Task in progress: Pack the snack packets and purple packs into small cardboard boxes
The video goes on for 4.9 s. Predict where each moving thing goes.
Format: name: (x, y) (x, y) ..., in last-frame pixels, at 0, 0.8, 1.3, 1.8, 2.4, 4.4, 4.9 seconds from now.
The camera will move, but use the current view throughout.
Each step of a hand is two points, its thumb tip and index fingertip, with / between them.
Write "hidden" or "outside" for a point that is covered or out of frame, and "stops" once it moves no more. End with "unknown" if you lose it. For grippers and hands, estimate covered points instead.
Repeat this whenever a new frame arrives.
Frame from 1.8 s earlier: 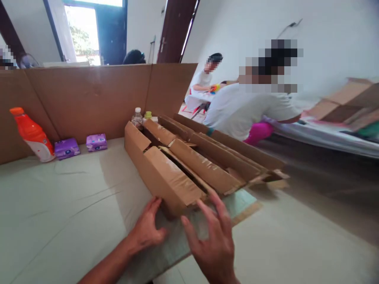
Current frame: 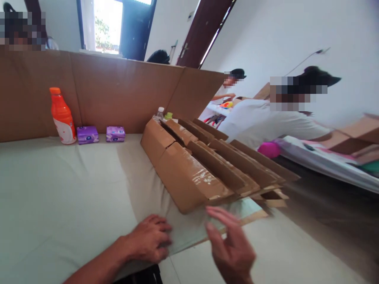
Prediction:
small cardboard box with taped flap: (189, 180) (186, 173) (203, 184) (201, 175) stops
small cardboard box with torn flap: (156, 140) (156, 140) (156, 140) (156, 140) (159, 137) (164, 133) (164, 133)
long cardboard box: (222, 170) (222, 170) (222, 170) (222, 170) (222, 170) (222, 170) (234, 160)
red-edged snack packet: hidden hidden (199, 153) (134, 192) (69, 149) (66, 144) (66, 144)
red-edged snack packet: hidden hidden hidden hidden hidden (106, 151) (102, 139)
left hand: (166, 253)/(173, 244) (187, 184)/(197, 183) (199, 181)/(200, 184) (146, 186)/(133, 152) (68, 141)/(59, 139) (107, 148)/(101, 146) (118, 155)/(116, 152)
right hand: (205, 221)/(204, 210) (193, 167)/(190, 170) (209, 153)/(215, 165) (166, 186)/(171, 196) (182, 131)/(178, 135) (141, 137)/(142, 136) (230, 156)/(224, 160)

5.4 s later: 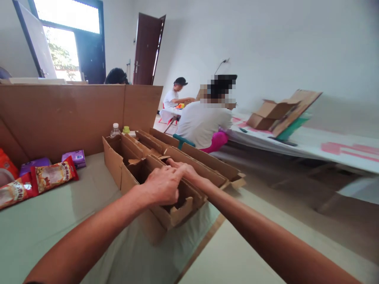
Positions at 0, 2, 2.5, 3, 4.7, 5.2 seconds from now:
small brown cardboard box: (142, 145) (142, 145) (142, 145) hidden (134, 146) (131, 151)
pink snack packet: hidden hidden hidden (121, 155) (50, 195) (50, 195)
large rice cracker packet: hidden hidden hidden hidden (140, 155) (139, 147)
left hand: (173, 189)/(186, 173) (27, 245)/(26, 234) (103, 251)/(110, 225) (69, 267)/(77, 247) (141, 160)/(140, 154) (141, 160)/(140, 155)

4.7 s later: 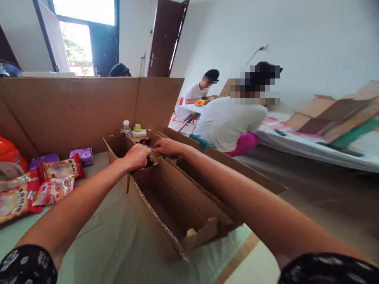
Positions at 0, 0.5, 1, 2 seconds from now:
small brown cardboard box: (145, 146) (142, 151) (143, 168) (143, 168)
large rice cracker packet: (152, 156) (150, 147) (121, 129) (33, 176)
left hand: (153, 162)/(152, 155) (153, 162)/(152, 156) (98, 167)/(89, 154) unknown
right hand: (151, 153)/(155, 152) (154, 142)/(157, 143) (128, 120)/(133, 124) (216, 145)/(210, 148)

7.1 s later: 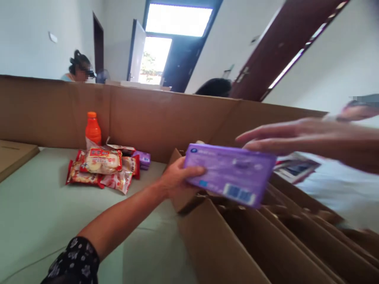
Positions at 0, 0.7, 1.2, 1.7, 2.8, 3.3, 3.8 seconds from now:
small cardboard box with taped flap: (225, 248) (225, 248) (225, 248) (172, 268) (66, 257) (65, 254) hidden
purple tissue pack: (228, 174) (82, 192) (83, 190) (83, 190) (83, 190) (93, 194) (137, 226)
left hand: (215, 170)/(208, 162) (60, 210)/(57, 201) (72, 209)/(66, 193) (75, 249)/(77, 218) outside/(34, 256) outside/(32, 276) unknown
right hand: (246, 140)/(245, 135) (94, 189)/(94, 180) (125, 219)/(124, 203) outside (110, 219)/(112, 207) (99, 206)/(99, 184) (138, 222)/(142, 209)

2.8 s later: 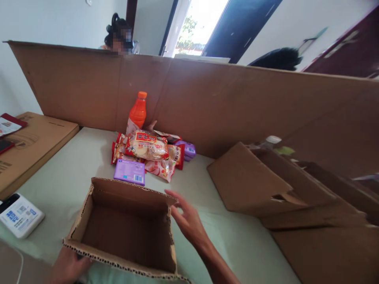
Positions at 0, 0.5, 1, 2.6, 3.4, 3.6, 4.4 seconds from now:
small cardboard box with taped flap: (124, 229) (124, 226) hidden (119, 233) (135, 219) (133, 222) (141, 219)
purple tissue pack: (130, 173) (140, 176) (194, 215) (150, 209) (122, 220) (132, 215) (132, 215)
left hand: (93, 246)/(90, 221) (89, 247)/(91, 236) unknown
right hand: (164, 203)/(161, 191) (144, 188)/(143, 167) (197, 212)/(192, 198) (157, 230)/(147, 185) (129, 237)/(120, 202) (145, 226)/(142, 208) (170, 229)/(189, 195)

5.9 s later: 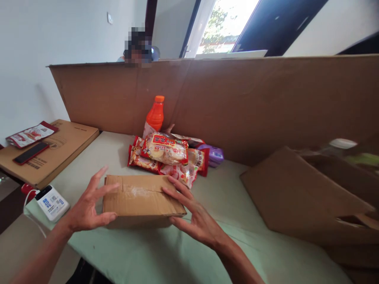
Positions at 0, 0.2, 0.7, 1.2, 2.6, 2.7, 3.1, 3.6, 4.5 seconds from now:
small cardboard box with taped flap: (142, 201) (144, 199) (116, 186) (67, 137) hidden hidden (88, 115) stops
small cardboard box with torn flap: (299, 197) (299, 197) (299, 197) (299, 197) (299, 197) (319, 179) (256, 226) (199, 234) (154, 208)
left hand: (114, 212)/(119, 186) (119, 221)/(130, 191) (98, 206)/(107, 177) (65, 143)/(62, 132) (120, 129)/(115, 109) (125, 132)/(120, 114) (171, 219)/(167, 183) (163, 252)/(151, 202) (121, 210)/(122, 198)
right hand: (168, 215)/(161, 189) (168, 217)/(162, 188) (143, 189)/(138, 168) (84, 134)/(81, 122) (252, 165)/(259, 148) (269, 166)/(277, 150) (346, 277)/(322, 271) (282, 279)/(237, 236) (175, 144)/(176, 148)

